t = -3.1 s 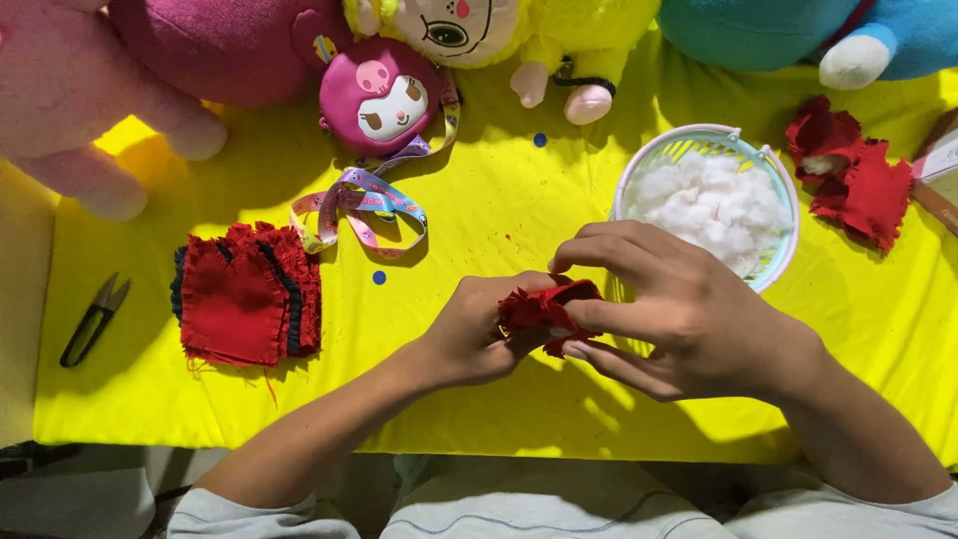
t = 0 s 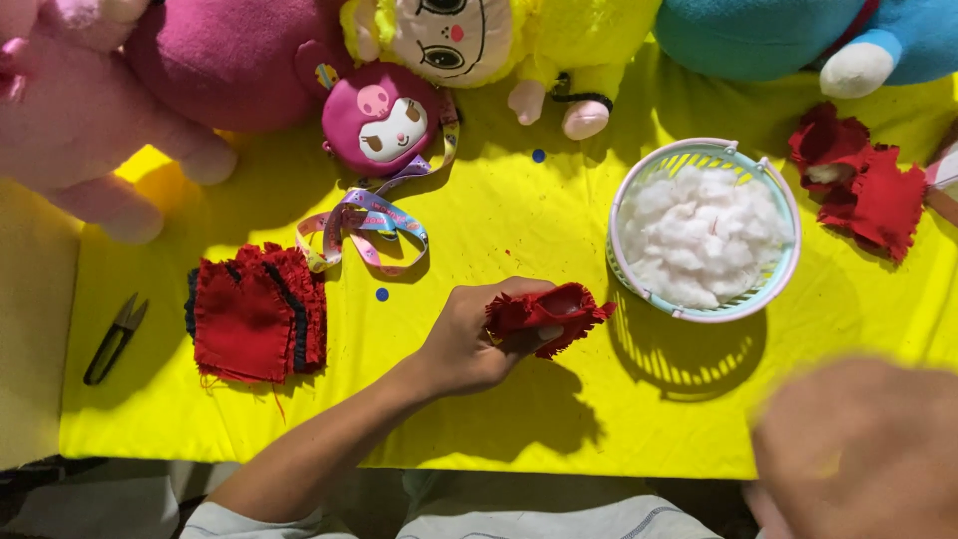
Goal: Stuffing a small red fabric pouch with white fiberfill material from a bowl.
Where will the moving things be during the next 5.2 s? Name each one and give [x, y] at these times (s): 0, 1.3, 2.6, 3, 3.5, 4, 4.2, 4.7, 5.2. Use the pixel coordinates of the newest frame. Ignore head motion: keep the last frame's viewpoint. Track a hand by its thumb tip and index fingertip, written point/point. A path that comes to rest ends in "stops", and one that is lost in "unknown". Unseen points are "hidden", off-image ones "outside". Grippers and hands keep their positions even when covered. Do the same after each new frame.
tuft of white fiberfill: hidden hidden hidden hidden [665, 216] hidden hidden hidden [578, 297]
right hand: [714, 436]/[834, 493] [689, 226]/[689, 228] [663, 242]/[662, 227] [681, 252]/[667, 234] [685, 228]/[681, 204] [698, 200]/[669, 194] [673, 228]/[670, 192] [671, 231]/[634, 208] [613, 312]/[586, 296]

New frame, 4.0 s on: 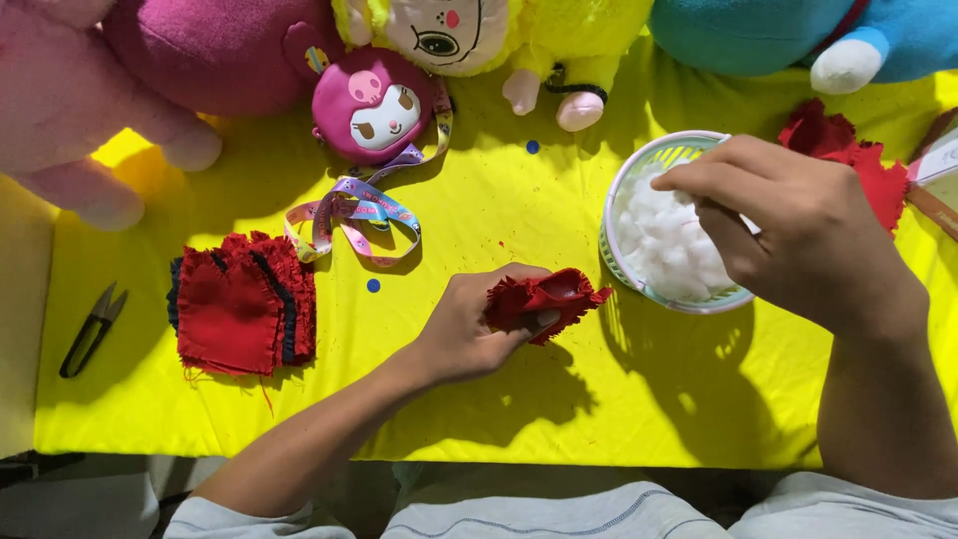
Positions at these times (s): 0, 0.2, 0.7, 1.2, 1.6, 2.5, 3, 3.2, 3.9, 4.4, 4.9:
small red fabric pouch: [545, 302] [546, 302] [546, 303] [540, 303] [535, 313] [540, 324] [535, 314] [542, 318] [542, 301] [529, 294] [525, 286]
left hand: [551, 327]/[560, 286] [552, 327]/[561, 286] [552, 327]/[561, 287] [555, 324]/[563, 285] [553, 336]/[565, 293] [545, 334]/[559, 307] [542, 326]/[555, 294] [543, 328]/[558, 299] [550, 325]/[553, 282] [539, 308]/[543, 267] [525, 307]/[536, 257]
right hand: [694, 192]/[665, 186] [669, 220]/[667, 183] [667, 223]/[631, 199] [609, 303]/[583, 287] [593, 321]/[567, 304] [565, 360]/[545, 329] [587, 337]/[571, 304] [582, 336]/[579, 308] [591, 327]/[570, 264] [577, 314]/[550, 249] [627, 269]/[622, 249]

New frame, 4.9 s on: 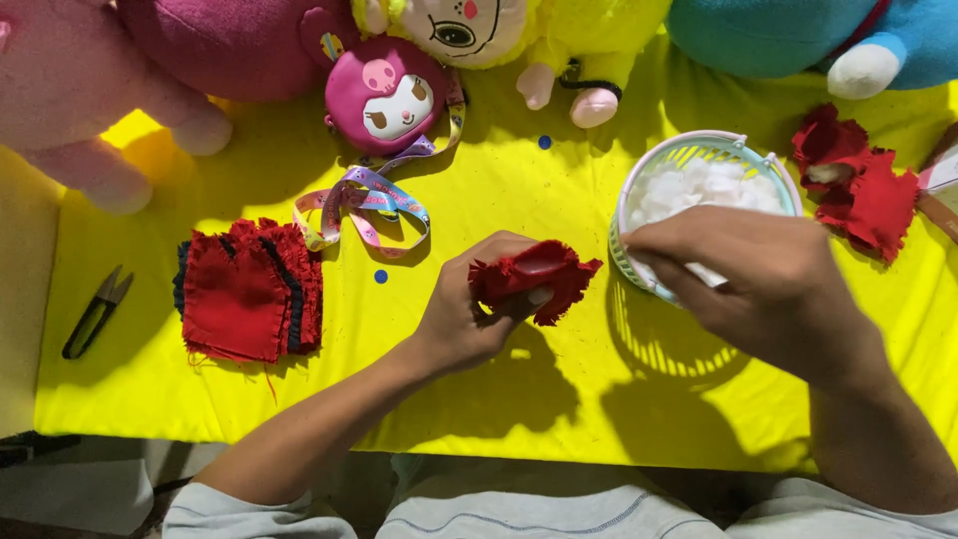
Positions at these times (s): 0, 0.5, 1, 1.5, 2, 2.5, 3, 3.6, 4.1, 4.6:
small red fabric pouch: [534, 280] [549, 301] [552, 308] [554, 308] [551, 311] [549, 306] [543, 309] [537, 310] [537, 309] [543, 326]
left hand: [533, 301]/[546, 252] [555, 317]/[565, 277] [554, 319]/[567, 293] [555, 321]/[568, 292] [553, 322]/[567, 293] [545, 320]/[564, 286] [566, 331]/[573, 289] [560, 326]/[567, 299] [551, 322]/[558, 285] [555, 338]/[564, 306]
right hand: [638, 265]/[634, 245] [664, 247]/[668, 227] [673, 238]/[672, 203] [658, 241]/[666, 234] [657, 240]/[663, 227] [650, 220]/[643, 194] [593, 309]/[590, 286] [564, 348]/[545, 309] [580, 334]/[554, 299] [564, 368]/[539, 318]

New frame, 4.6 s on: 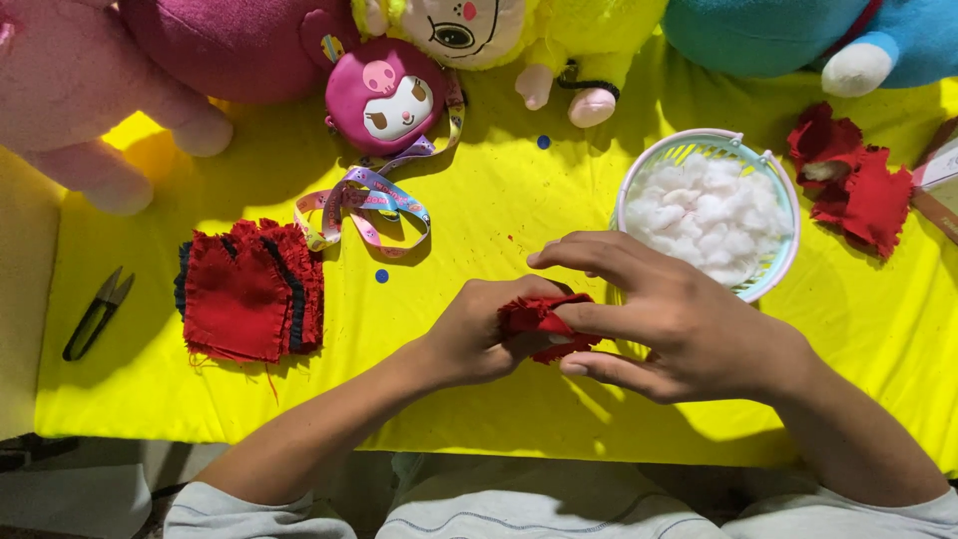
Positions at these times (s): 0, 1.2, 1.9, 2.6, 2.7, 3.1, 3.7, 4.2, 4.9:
small red fabric pouch: [546, 322] [550, 313] [553, 308] [558, 312] [558, 312] [556, 313] [558, 315] [554, 302] [544, 313]
left hand: [558, 335]/[566, 303] [559, 323]/[565, 294] [552, 299]/[558, 302] [560, 302]/[564, 304] [560, 302]/[564, 302] [559, 304]/[565, 301] [562, 310]/[572, 298] [563, 310]/[566, 282] [556, 303]/[560, 293]
right hand: [568, 363]/[543, 314] [590, 325]/[585, 303] [667, 247]/[667, 222] [695, 222]/[685, 197] [681, 229]/[674, 204] [635, 213]/[645, 210] [642, 233]/[653, 212] [651, 227]/[644, 210] [675, 201]/[667, 197]

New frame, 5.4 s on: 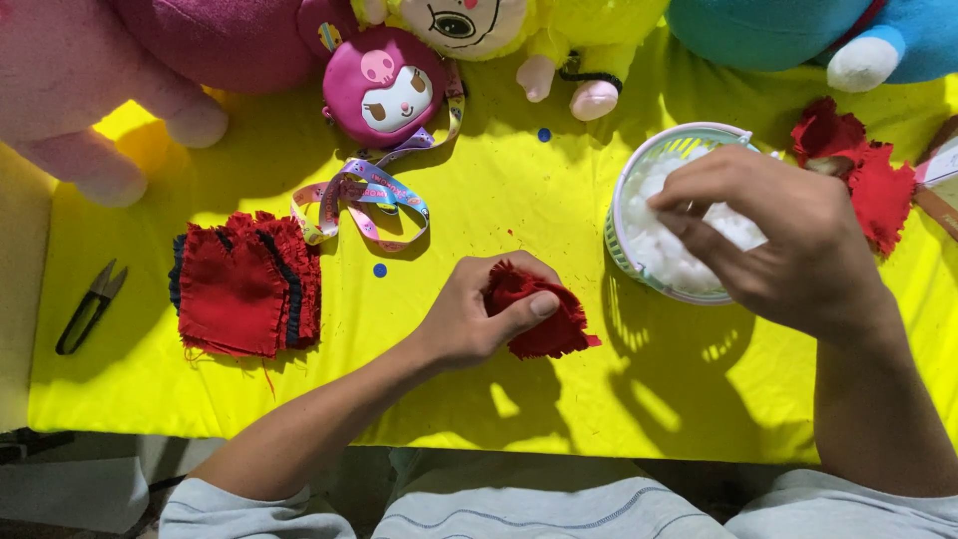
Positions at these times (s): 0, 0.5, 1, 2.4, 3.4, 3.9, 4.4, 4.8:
small red fabric pouch: [540, 311] [531, 329] [531, 348] [538, 343] [543, 276] [543, 287] stops
tuft of white fiberfill: [617, 245] [565, 292] [567, 318] hidden [606, 273] [588, 286] [590, 285] [579, 294]
left hand: [552, 297]/[558, 293] [566, 314]/[564, 282] [569, 329]/[560, 330] [562, 315]/[573, 300] [561, 297]/[566, 251] [556, 304]/[564, 265] stops
right hand: [659, 226]/[662, 208] [596, 310]/[575, 295] [604, 321]/[593, 308] [601, 311]/[574, 291] [609, 269]/[601, 255] [591, 282]/[577, 265] [593, 289]/[587, 263] [598, 300]/[576, 280]

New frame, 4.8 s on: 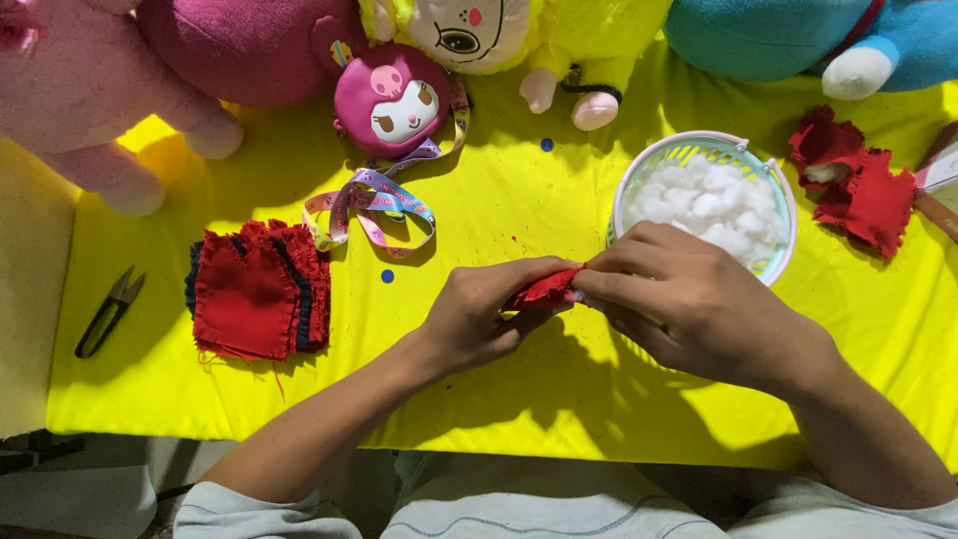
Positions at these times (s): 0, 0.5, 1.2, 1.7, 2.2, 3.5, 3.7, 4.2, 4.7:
small red fabric pouch: [543, 292] [547, 294] [551, 304] [555, 307] [557, 315] [553, 309] stops
left hand: [557, 307]/[568, 267] [555, 309]/[568, 271] [562, 312]/[574, 282] [570, 333]/[578, 293] [573, 340]/[582, 300] [567, 327]/[577, 298] [568, 326]/[582, 297] [561, 329]/[572, 298] [561, 322]/[577, 285]
right hand: [595, 300]/[574, 282] [568, 326]/[591, 284] [607, 302]/[604, 306] [605, 316]/[607, 304] [610, 315]/[597, 316] [600, 348]/[561, 308] [604, 343]/[562, 301] [592, 341]/[567, 314] [605, 318]/[589, 298]

